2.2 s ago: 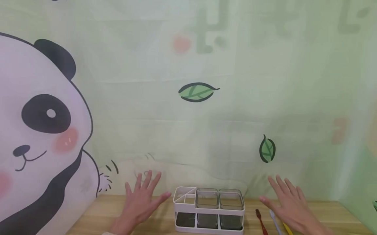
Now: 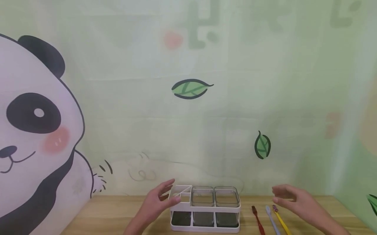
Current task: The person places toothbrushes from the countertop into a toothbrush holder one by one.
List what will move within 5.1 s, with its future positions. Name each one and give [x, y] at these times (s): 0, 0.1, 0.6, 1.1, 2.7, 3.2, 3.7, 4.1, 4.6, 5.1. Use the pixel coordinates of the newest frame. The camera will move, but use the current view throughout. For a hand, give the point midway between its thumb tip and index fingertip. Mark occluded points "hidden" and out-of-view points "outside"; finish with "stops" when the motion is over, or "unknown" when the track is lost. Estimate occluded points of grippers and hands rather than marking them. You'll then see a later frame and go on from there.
yellow toothbrush: [283, 224] [283, 224] [283, 224] [283, 224] [283, 218] [283, 210] [281, 203] [279, 195] [274, 188] [262, 179]
right hand: [263, 187] [263, 188] [265, 196] [270, 203] [272, 211] [269, 197] [267, 185] [267, 179] [264, 173] [254, 166]

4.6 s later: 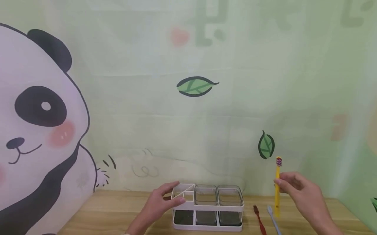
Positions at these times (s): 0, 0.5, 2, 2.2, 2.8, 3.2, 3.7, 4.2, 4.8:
yellow toothbrush: [277, 187] [266, 178] [221, 170] [215, 171] [204, 176] [203, 178] [202, 175] [196, 171] [189, 176]
right hand: [267, 173] [257, 165] [217, 159] [211, 160] [200, 165] [199, 167] [199, 162] [194, 161] [187, 164]

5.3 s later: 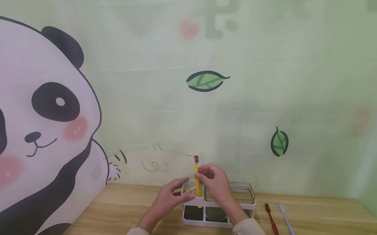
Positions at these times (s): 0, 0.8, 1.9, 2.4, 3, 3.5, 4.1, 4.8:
yellow toothbrush: [198, 182] [195, 192] stops
right hand: [193, 168] [190, 177] [191, 176] [192, 175] [198, 168] [211, 165] [233, 168] [257, 178]

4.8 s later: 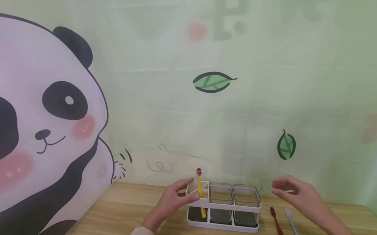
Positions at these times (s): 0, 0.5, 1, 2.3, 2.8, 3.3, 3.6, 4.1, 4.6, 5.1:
pale blue toothbrush: [294, 227] [294, 227] [294, 227] [293, 228] [295, 230] [298, 220] [297, 212] [295, 206] [292, 193] [279, 182]
right hand: [262, 180] [277, 192] unknown

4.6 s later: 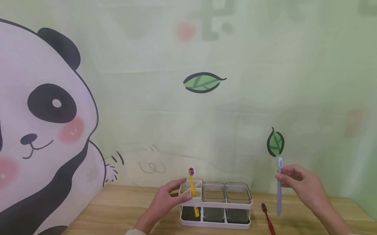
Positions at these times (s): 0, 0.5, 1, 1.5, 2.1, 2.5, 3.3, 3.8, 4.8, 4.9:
pale blue toothbrush: [279, 188] [266, 178] [240, 170] [221, 169] [208, 168] [203, 174] [198, 191] stops
right hand: [268, 170] [258, 160] [235, 156] [219, 154] [207, 154] [202, 159] [195, 172] [195, 175] stops

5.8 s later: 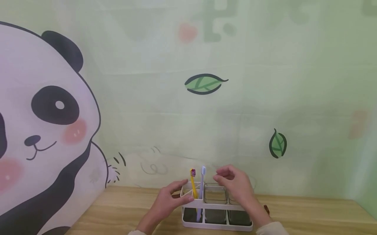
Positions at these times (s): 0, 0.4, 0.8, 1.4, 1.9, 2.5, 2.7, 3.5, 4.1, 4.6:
dark red toothbrush: [267, 210] [267, 210] [267, 210] [267, 210] [267, 210] [267, 210] [272, 226] [277, 225] [278, 213] [276, 207]
right hand: [211, 170] [229, 168] [240, 174] [251, 185] [258, 198] [261, 207] [261, 208] [261, 206] [262, 187] [262, 181]

